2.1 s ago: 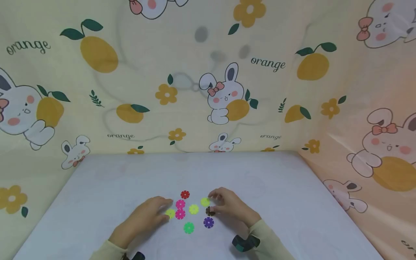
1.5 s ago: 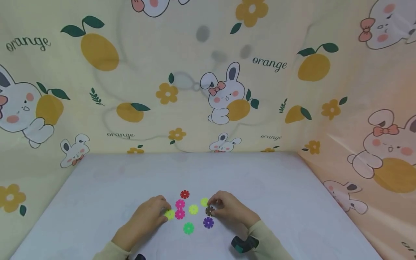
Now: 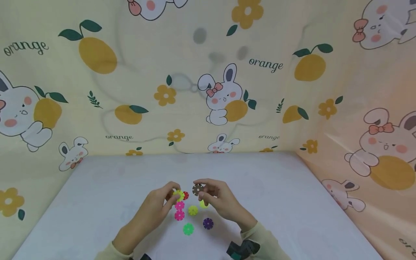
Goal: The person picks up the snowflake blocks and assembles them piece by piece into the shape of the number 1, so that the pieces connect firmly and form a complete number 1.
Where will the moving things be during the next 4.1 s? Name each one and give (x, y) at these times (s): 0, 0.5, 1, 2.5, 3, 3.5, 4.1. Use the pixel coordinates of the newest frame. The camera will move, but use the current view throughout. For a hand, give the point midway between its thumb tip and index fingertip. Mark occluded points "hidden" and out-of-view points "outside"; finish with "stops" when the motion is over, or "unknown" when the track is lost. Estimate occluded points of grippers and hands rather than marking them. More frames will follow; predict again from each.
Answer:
brown snowflake block: (198, 190) (191, 194) (191, 198) (188, 199) (187, 197) (184, 200) (182, 198)
right hand: (200, 188) (193, 194) (192, 197) (191, 197) (192, 197) (193, 199) (204, 193)

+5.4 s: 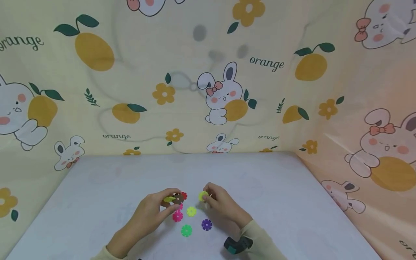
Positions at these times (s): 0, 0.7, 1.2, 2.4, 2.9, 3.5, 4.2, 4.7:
yellow snowflake block: (169, 199) (170, 200) (171, 202) (171, 205) (170, 204) (172, 204) (170, 210) (164, 205)
yellow snowflake block: (203, 196) (198, 190) (191, 195) (188, 200) (188, 199) (189, 197) (186, 204) (180, 199)
right hand: (206, 196) (200, 188) (193, 192) (189, 200) (187, 197) (191, 196) (189, 200) (191, 196)

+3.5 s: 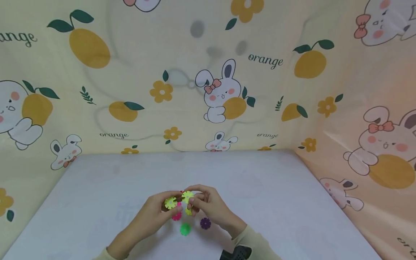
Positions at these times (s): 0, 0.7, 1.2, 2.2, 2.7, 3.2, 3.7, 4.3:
yellow snowflake block: (170, 203) (169, 209) (162, 204) (160, 202) (161, 203) stops
brown snowflake block: (179, 199) (176, 204) (170, 201) (168, 197) (168, 197) (168, 200) stops
yellow snowflake block: (187, 196) (184, 203) (179, 198) (177, 196) (177, 197) (178, 197) (179, 201) (178, 201)
purple snowflake block: (205, 223) (205, 223) (205, 223) (205, 223) (204, 220) (205, 213) (202, 198) (192, 196)
right hand: (190, 195) (188, 199) (190, 195) (206, 216) (206, 219) (208, 214) (204, 197) (195, 195)

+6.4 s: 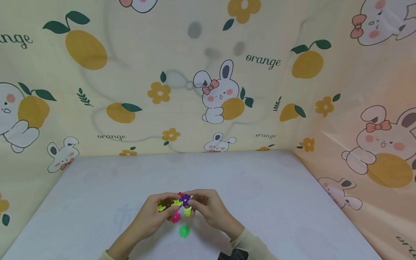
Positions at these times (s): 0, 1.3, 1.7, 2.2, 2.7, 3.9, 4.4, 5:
yellow snowflake block: (177, 203) (171, 207) (169, 204) (168, 203) (169, 205) stops
yellow snowflake block: (188, 212) (188, 212) (188, 212) (189, 211) (191, 213) (191, 200) (190, 197) (188, 198)
right hand: (188, 198) (186, 201) (191, 199) (192, 212) (193, 212) (195, 197) (194, 193) (192, 195)

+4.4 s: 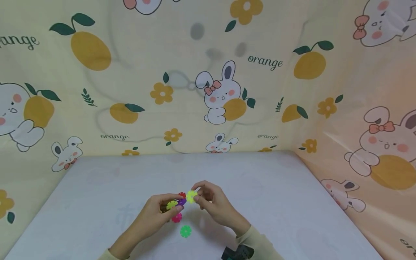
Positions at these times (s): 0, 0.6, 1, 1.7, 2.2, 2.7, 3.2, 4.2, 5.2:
yellow snowflake block: (172, 206) (172, 206) (171, 206) (169, 204) (168, 202) (165, 200) (165, 202) (163, 205) (163, 209)
purple snowflake block: (181, 202) (182, 203) (180, 204) (178, 200) (176, 198) (174, 195) (173, 197) (171, 201) (169, 203)
yellow snowflake block: (192, 196) (190, 198) (188, 199) (185, 196) (184, 193) (181, 191) (178, 191) (180, 198) (178, 199)
green snowflake block: (186, 231) (186, 231) (186, 231) (186, 231) (186, 231) (186, 231) (186, 231) (187, 230) (191, 204)
left hand: (189, 204) (188, 203) (188, 203) (186, 200) (184, 196) (181, 194) (178, 190) (185, 197) (186, 200)
right hand: (196, 194) (193, 195) (191, 197) (193, 193) (193, 195) (189, 207) (187, 221) (188, 231) (193, 201)

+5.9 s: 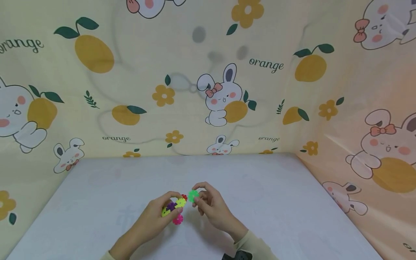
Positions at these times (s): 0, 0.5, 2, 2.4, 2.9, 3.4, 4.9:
purple snowflake block: (172, 207) (172, 207) (171, 207) (171, 207) (171, 209) (171, 206) (162, 199)
yellow snowflake block: (181, 203) (181, 203) (181, 203) (181, 204) (180, 206) (180, 204) (171, 195)
green snowflake block: (193, 196) (190, 199) (188, 200) (188, 200) (188, 204) (187, 201) (177, 192)
left hand: (188, 203) (189, 203) (188, 204) (189, 205) (188, 210) (189, 205) (179, 195)
right hand: (197, 194) (193, 197) (193, 199) (192, 199) (191, 203) (191, 198) (184, 199)

